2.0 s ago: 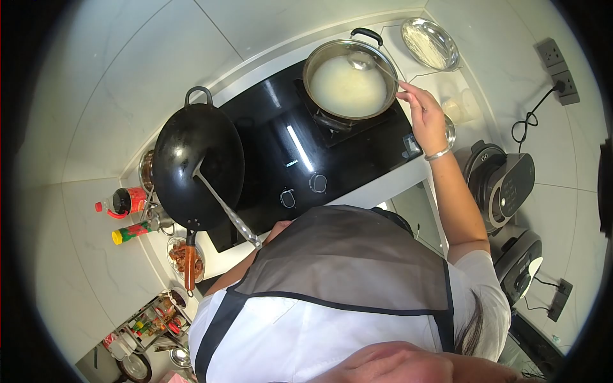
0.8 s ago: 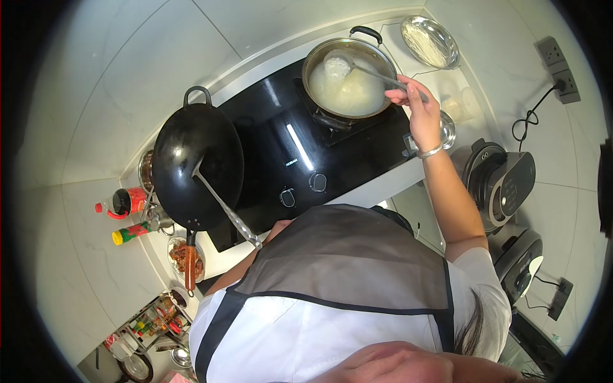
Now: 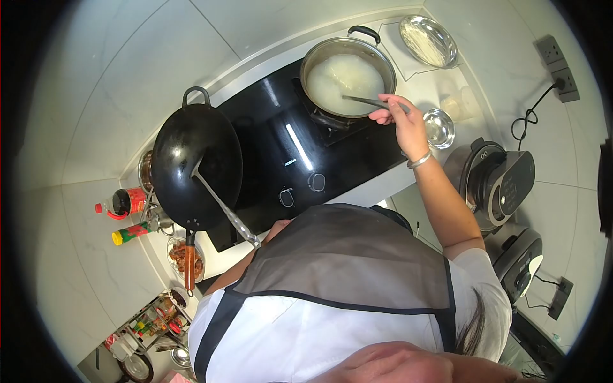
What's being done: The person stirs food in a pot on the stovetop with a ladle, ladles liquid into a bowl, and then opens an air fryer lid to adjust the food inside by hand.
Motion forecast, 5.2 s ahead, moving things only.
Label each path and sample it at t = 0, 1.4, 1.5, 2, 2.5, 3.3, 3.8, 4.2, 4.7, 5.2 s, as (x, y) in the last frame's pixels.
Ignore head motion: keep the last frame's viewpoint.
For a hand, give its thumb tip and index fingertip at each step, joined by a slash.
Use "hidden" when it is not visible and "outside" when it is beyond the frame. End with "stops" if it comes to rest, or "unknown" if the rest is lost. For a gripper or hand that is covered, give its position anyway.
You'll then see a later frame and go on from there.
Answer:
steel ladle: (364, 101) (383, 97) (380, 100) (366, 78) (381, 83) (365, 70) (380, 78) (377, 103) (361, 69) (381, 90)
right hand: (391, 100)/(379, 98) (406, 97)/(400, 98) (404, 94)/(394, 96) (400, 78)/(387, 75) (409, 91)/(399, 86) (392, 85)/(382, 77) (396, 104)/(393, 94) (398, 96)/(391, 101) (383, 84)/(374, 76) (408, 97)/(399, 95)

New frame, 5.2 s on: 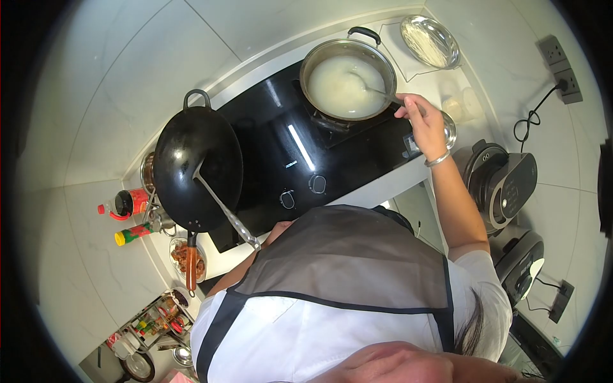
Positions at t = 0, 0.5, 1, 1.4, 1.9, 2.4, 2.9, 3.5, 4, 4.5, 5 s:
steel ladle: (380, 93) (366, 101) (379, 73) (382, 95) (350, 79) (384, 88) (348, 92) (378, 80) (370, 120) (346, 95) (368, 81)
right hand: (407, 100)/(399, 97) (407, 97)/(392, 97) (402, 89)/(396, 77) (403, 112)/(398, 103) (374, 102)/(365, 89) (404, 113)/(399, 100) (368, 104)/(366, 92) (398, 107)/(398, 97) (399, 147)/(392, 132) (385, 122)/(366, 113) (399, 111)/(389, 98)

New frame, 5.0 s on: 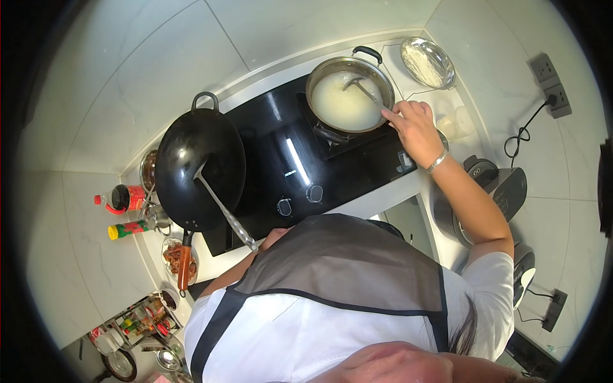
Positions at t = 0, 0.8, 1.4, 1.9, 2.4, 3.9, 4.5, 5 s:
steel ladle: (370, 96) (341, 112) (377, 98) (375, 120) (386, 89) (388, 92) (372, 108) (380, 92)
right hand: (396, 124)/(387, 112) (364, 137)/(354, 127) (400, 111)/(396, 103) (407, 118)/(396, 118) (411, 104)/(403, 96) (408, 106)/(402, 97) (411, 107)/(398, 105) (398, 110)/(392, 99)

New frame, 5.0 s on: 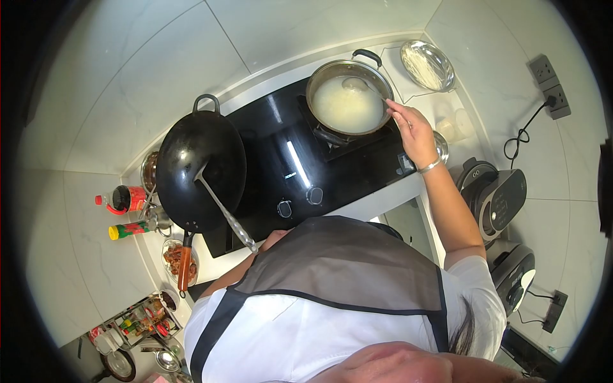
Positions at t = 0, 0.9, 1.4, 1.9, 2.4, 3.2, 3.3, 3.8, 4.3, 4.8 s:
steel ladle: (379, 95) (358, 108) (377, 106) (351, 109) (382, 99) (364, 91) (371, 98) (378, 116) (372, 112) (385, 92)
right hand: (397, 112)/(391, 101) (363, 112)/(366, 111) (375, 105)/(386, 107) (363, 103)/(364, 106) (391, 110)/(390, 108) (377, 104)/(371, 99) (385, 105)/(379, 101) (397, 120)/(389, 118) (405, 112)/(394, 109) (407, 103)/(398, 95)

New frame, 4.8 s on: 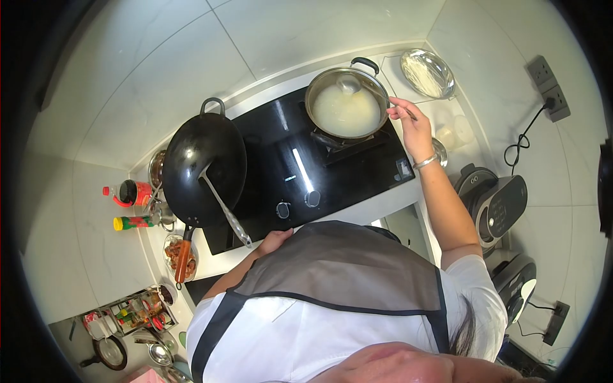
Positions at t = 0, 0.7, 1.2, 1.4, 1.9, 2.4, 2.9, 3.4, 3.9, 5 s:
steel ladle: (377, 97) (379, 124) (370, 104) (374, 90) (378, 112) (375, 102) (383, 93) (379, 118) (375, 98) (377, 117)
right hand: (399, 107)/(391, 99) (393, 118)/(386, 120) (393, 100)/(383, 97) (395, 99)/(384, 94) (397, 100)/(387, 102) (404, 96)/(390, 93) (404, 104)/(394, 95) (394, 105)/(384, 109) (402, 98)/(390, 93) (396, 105)/(384, 109)

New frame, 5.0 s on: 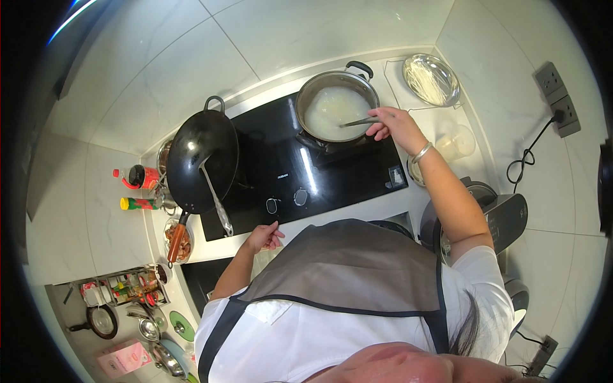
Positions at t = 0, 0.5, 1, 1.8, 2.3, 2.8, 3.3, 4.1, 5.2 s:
steel ladle: (360, 122) (365, 103) (368, 95) (344, 109) (373, 111) (344, 111) (366, 106) (363, 108) (360, 120)
right hand: (379, 110)/(369, 114) (398, 97)/(385, 95) (389, 108)/(379, 99) (367, 124)/(356, 116) (385, 109)/(385, 110) (367, 124)/(359, 116) (382, 113)/(377, 110) (392, 100)/(381, 99) (371, 123)/(365, 115)

